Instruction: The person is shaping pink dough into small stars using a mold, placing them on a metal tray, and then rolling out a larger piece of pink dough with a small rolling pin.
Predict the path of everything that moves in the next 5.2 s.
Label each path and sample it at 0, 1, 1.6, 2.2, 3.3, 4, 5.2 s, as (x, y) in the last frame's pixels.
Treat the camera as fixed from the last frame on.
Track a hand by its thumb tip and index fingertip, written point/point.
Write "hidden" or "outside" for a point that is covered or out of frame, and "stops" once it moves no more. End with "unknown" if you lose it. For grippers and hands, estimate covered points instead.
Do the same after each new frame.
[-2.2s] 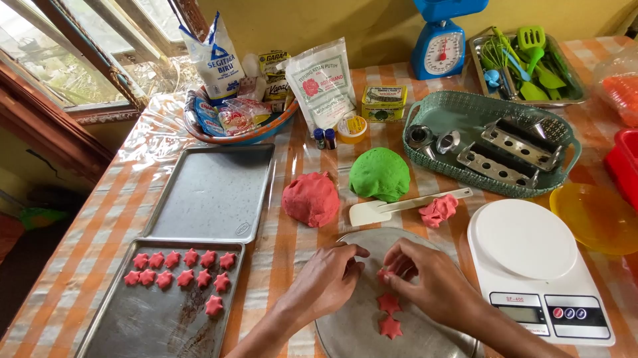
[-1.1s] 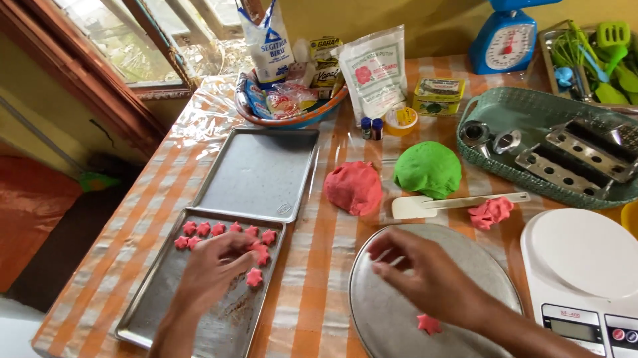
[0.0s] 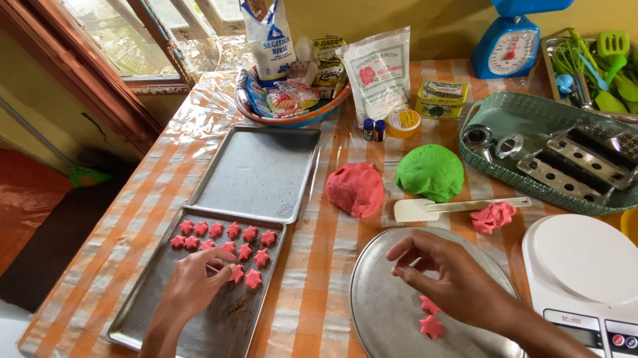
pink dough star: (430, 303) (428, 303) (430, 295) (324, 261) (217, 268) hidden (220, 269)
left hand: (233, 266)/(236, 263) (401, 269)/(407, 253) (426, 309)/(426, 287) (326, 273)/(329, 267) (218, 266)/(215, 267) (244, 251)/(242, 247) (416, 278)/(422, 274)
right hand: (394, 270)/(390, 265) (432, 317)/(431, 304) (430, 303)/(428, 298) (363, 278)/(354, 270) (362, 289)/(361, 290) (412, 277)/(406, 276) (428, 339)/(435, 331)

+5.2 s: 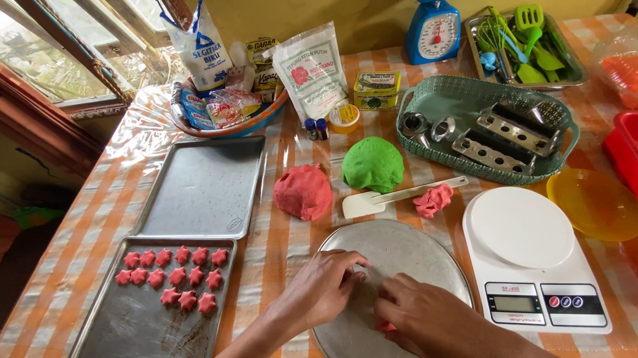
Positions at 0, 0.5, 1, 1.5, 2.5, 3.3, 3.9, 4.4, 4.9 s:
pink dough star: (386, 324) (380, 274) (336, 262) (144, 302) stops
left hand: (361, 275)/(368, 268) (363, 275)/(375, 275) (341, 268)/(335, 263) (146, 304)/(146, 297) (226, 283)/(225, 269) (352, 290)/(357, 284) (339, 318)/(339, 269) (319, 305)/(332, 266) (331, 339)/(335, 263)
right hand: (383, 331)/(388, 322) (376, 274)/(385, 271) (381, 265)/(380, 263) (265, 325)/(260, 319) (381, 301)/(376, 272) (559, 204)/(549, 213) (458, 274)/(432, 259) (381, 342)/(369, 311) (366, 341)/(357, 304)

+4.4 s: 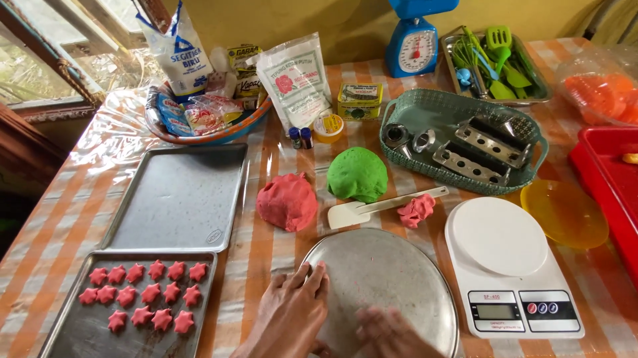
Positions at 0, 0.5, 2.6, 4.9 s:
round metal tray: (377, 302) (377, 302) (377, 302) (395, 314)
left hand: (307, 319)/(321, 278) (320, 354)/(323, 275) (326, 357)/(314, 258) (322, 355)/(324, 262)
right hand: (370, 355)/(359, 323) (355, 354)/(346, 316) (427, 334)/(410, 318) unknown

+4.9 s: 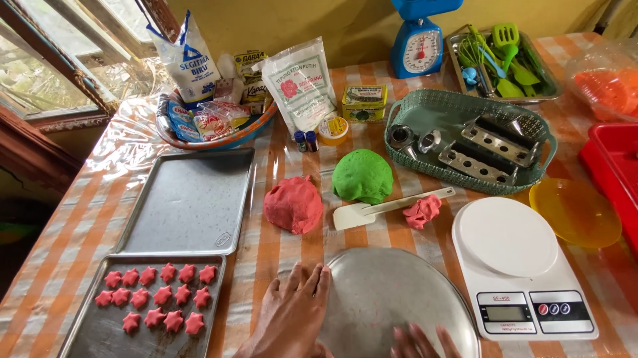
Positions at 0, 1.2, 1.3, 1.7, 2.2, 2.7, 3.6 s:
round metal tray: (397, 320) (374, 299) (374, 300) (381, 307) (388, 311) stops
small lump of pink dough scraps: (422, 211) (422, 211) (422, 211) (422, 211) (414, 212) (460, 188) (497, 180)
left hand: outside/(326, 268) (322, 356)/(334, 268) (322, 350)/(337, 271) (327, 306)/(342, 278) (330, 306)/(344, 279) (482, 357)/(472, 316) outside/(596, 346)

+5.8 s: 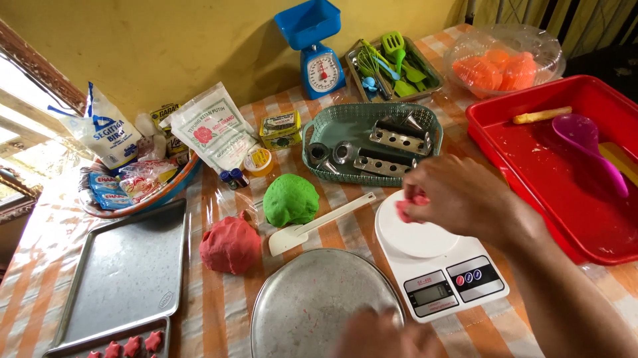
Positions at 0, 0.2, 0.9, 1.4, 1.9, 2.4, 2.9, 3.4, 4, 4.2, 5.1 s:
small lump of pink dough scraps: (412, 207) (398, 220) (331, 233) (418, 218) (410, 221) stops
white spatula: (315, 224) (315, 224) (315, 224) (315, 224) (315, 224) (315, 224) (315, 224) (310, 229) (309, 229) (285, 230) (239, 268)
left hand: outside/(398, 326) (403, 282)/(367, 215) (308, 205)/(352, 201) (281, 217)/(282, 211) (280, 216)/(282, 209) (278, 221)/(282, 222) (253, 276)/(217, 303) (240, 287)/(231, 291) (252, 228)/(230, 256) (240, 247)/(232, 255) (233, 280)/(232, 306)
right hand: (399, 215)/(412, 212) (391, 226)/(401, 214) (341, 259)/(315, 207) (430, 230)/(422, 212) (401, 209)/(412, 187) (402, 195)/(421, 204) (346, 217)/(343, 226) (333, 217)/(332, 228) (343, 227)/(335, 215) (334, 218)/(330, 213) (284, 247)/(274, 255)

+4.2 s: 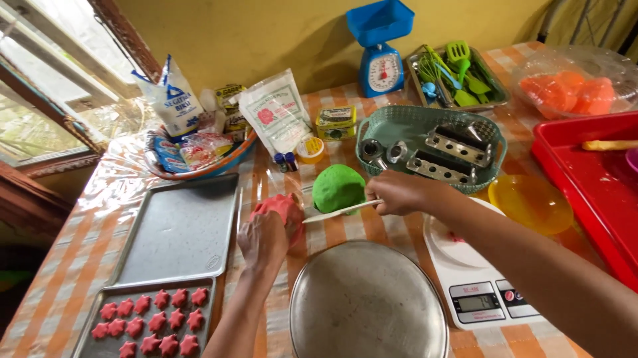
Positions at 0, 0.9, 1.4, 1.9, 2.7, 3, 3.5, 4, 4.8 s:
white spatula: (337, 213) (297, 238) (305, 247) (359, 228) stops
large pink dough ball: (279, 217) (271, 227) (276, 223) stops
wedge of pink dough: hidden hidden (279, 261) (319, 222) (498, 244) (497, 237) stops
left hand: (287, 224)/(277, 230) (279, 253)/(274, 276) (277, 271)/(280, 271) (315, 228)/(312, 206) (500, 236)/(484, 223) (478, 222)/(477, 208) (435, 220)/(440, 216) (421, 213)/(425, 210) (406, 205)/(410, 203)
right hand: (381, 212)/(378, 206) (332, 230)/(322, 236) (338, 238)/(322, 243) (362, 221)/(354, 207) (511, 148)/(502, 128) (519, 140)/(514, 123) (519, 137)/(509, 125) (516, 142)/(506, 132) (458, 225)/(485, 210)

